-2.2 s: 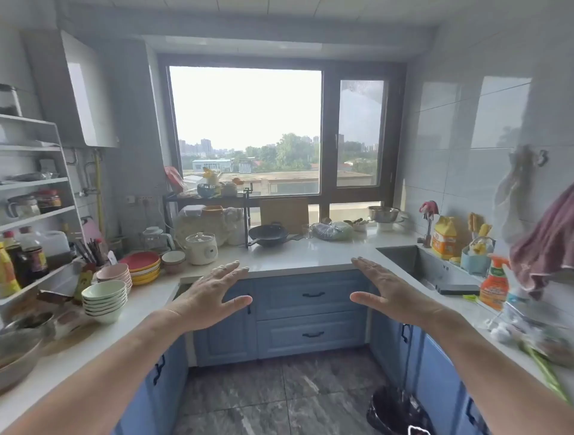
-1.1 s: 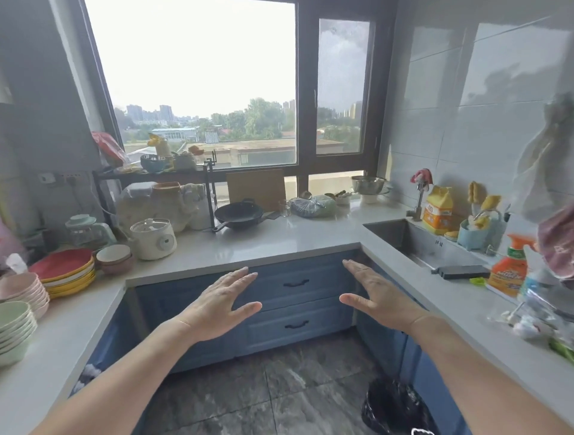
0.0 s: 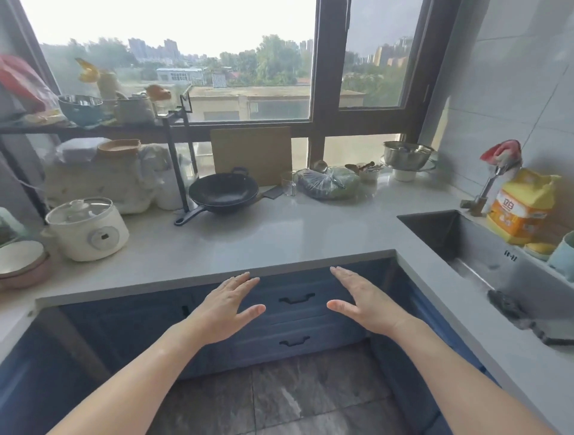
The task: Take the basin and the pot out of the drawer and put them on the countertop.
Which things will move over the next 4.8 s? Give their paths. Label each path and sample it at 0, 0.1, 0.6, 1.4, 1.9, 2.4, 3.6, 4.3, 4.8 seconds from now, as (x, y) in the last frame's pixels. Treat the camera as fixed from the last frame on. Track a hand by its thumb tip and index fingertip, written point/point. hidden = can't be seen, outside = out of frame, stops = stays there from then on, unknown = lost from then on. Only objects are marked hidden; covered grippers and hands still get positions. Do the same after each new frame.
wide blue drawer with wire rack: (297, 299) (297, 299) (297, 299) (297, 299) (297, 299) (297, 299) (307, 333) (317, 377) (320, 388)
left hand: (264, 305)/(258, 274) (264, 296)/(259, 270) (266, 286)/(262, 266) (284, 303)/(277, 290) (282, 305)/(277, 291) (281, 307)/(275, 292) (268, 307)/(254, 299) (267, 340)/(257, 349) (272, 342)/(255, 334)
right hand: (328, 301)/(331, 264) (323, 293)/(327, 259) (308, 281)/(312, 255) (296, 306)/(297, 287) (290, 314)/(292, 296) (286, 310)/(291, 297) (328, 288)/(337, 278) (339, 325)/(349, 316) (343, 331)/(351, 316)

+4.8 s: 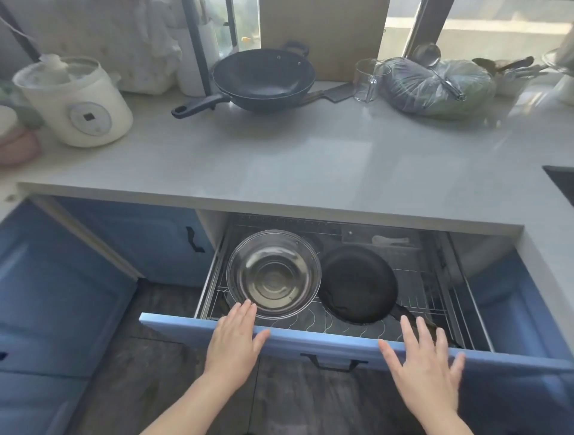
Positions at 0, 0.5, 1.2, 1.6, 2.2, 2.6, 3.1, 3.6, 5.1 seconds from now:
steel basin with two black handles: (274, 274) (274, 274) (272, 273) (272, 274) (283, 268) (290, 266) (311, 279) (330, 210) (306, 156)
left hand: (270, 323)/(254, 296) (248, 302)/(242, 265) (241, 294)/(251, 242) (248, 288)/(248, 238) (265, 272)/(255, 226) (271, 265)/(255, 218) (287, 283)/(261, 226) (316, 190)/(283, 151) (339, 250)/(345, 192)
right hand: (386, 342)/(406, 315) (333, 302)/(336, 262) (313, 305)/(318, 250) (302, 304)/(315, 251) (317, 298)/(323, 238) (334, 304)/(340, 232) (373, 322)/(372, 238) (384, 248)/(394, 172) (415, 261)/(426, 197)

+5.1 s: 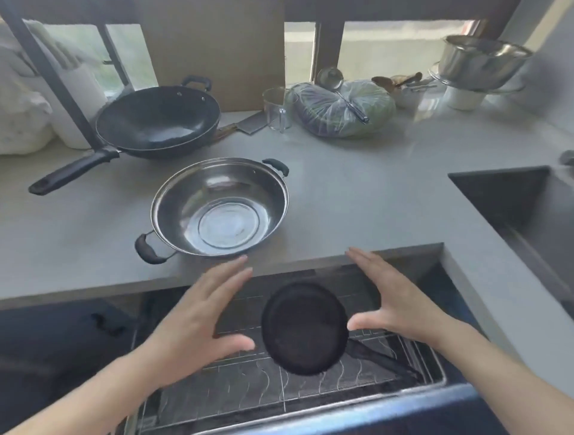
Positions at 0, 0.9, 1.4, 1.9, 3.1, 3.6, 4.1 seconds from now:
small black frying pan: (305, 328) (306, 330) (305, 328) (286, 323) (371, 290) (373, 226) (369, 206)
left hand: (254, 346)/(253, 267) (268, 356)/(273, 299) (276, 353)/(272, 296) (259, 357)/(244, 292) (315, 341)/(311, 246) (335, 260)/(330, 192) (337, 238)/(328, 179)
right hand: (344, 328)/(343, 248) (351, 363)/(344, 300) (335, 359)/(343, 297) (326, 346)/(319, 280) (443, 346)/(425, 251) (427, 261)/(416, 203) (419, 228)/(400, 182)

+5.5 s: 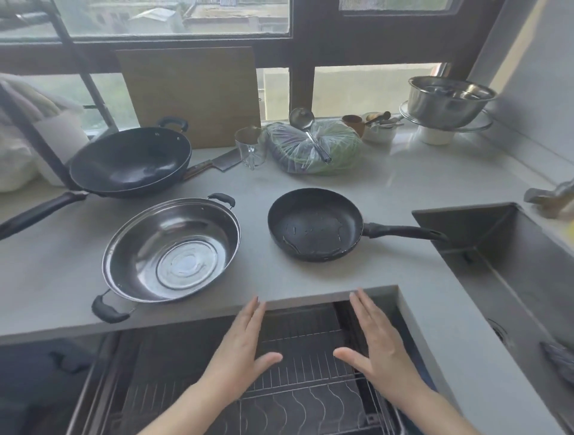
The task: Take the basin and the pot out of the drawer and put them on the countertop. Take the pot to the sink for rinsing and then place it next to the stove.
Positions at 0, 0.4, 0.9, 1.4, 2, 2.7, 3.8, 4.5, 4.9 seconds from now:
wide blue drawer with wire rack: (291, 390) (291, 390) outside (227, 427) (229, 360) (232, 339) (345, 299) hidden hidden
small black frying pan: (315, 224) (315, 224) (315, 224) (315, 224) (315, 224) (315, 224) (315, 224) (317, 225) (324, 217)
left hand: (281, 350)/(262, 296) outside/(178, 428) outside outside/(154, 422) (185, 381)/(166, 349) (195, 343)/(169, 332) (299, 229)/(277, 200) (280, 247)/(292, 195) (286, 230)/(304, 182)
right hand: (335, 352)/(353, 293) outside/(303, 423) outside outside/(285, 404) (269, 369)/(290, 327) (272, 326)/(303, 310) (346, 234)/(367, 196) (349, 252)/(362, 204) (353, 247)/(370, 206)

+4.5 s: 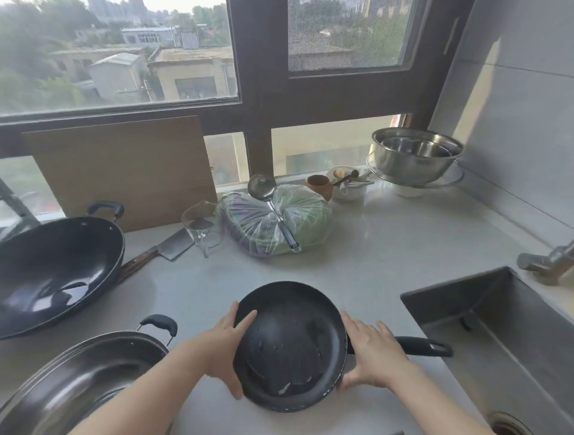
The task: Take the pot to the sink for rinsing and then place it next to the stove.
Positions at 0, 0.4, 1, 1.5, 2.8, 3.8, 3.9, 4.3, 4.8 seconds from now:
small black frying pan: (289, 345) (296, 330) (431, 350) (560, 374) (486, 373) stops
left hand: (241, 394)/(254, 303) (248, 361)/(267, 283) (367, 362)/(400, 295) (477, 357)/(532, 313) (431, 345)/(474, 331) (540, 299)/(560, 269) (542, 297)/(564, 267) (536, 287)/(556, 269) (520, 328)/(539, 300)
right hand: (333, 387)/(342, 305) (337, 376)/(352, 303) (485, 426)/(501, 353) outside (498, 419)/(562, 408) (496, 418)/(551, 397) (498, 419)/(551, 398) (494, 418)/(552, 401) (493, 417)/(551, 400)

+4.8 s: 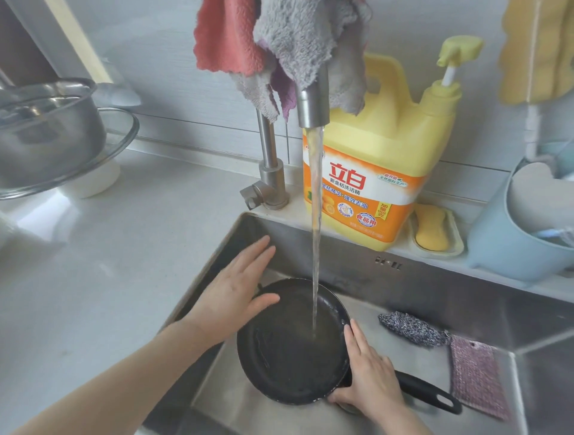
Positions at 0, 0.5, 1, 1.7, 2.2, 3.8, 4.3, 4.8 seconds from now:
small black frying pan: (294, 341) (295, 343) (299, 343) (299, 344) (299, 344) (323, 328) (359, 367) (301, 331)
left hand: (279, 294)/(276, 243) (244, 365)/(254, 294) (251, 375)/(268, 294) (253, 378)/(265, 297) (253, 378)/(265, 297) (266, 383)/(271, 276) unknown
right hand: (325, 394)/(348, 317) (330, 396)/(357, 313) (334, 399)/(356, 310) (333, 401)/(350, 311) (332, 401)/(350, 309) (380, 411)/(396, 282) outside/(421, 284) (362, 419)/(389, 279)

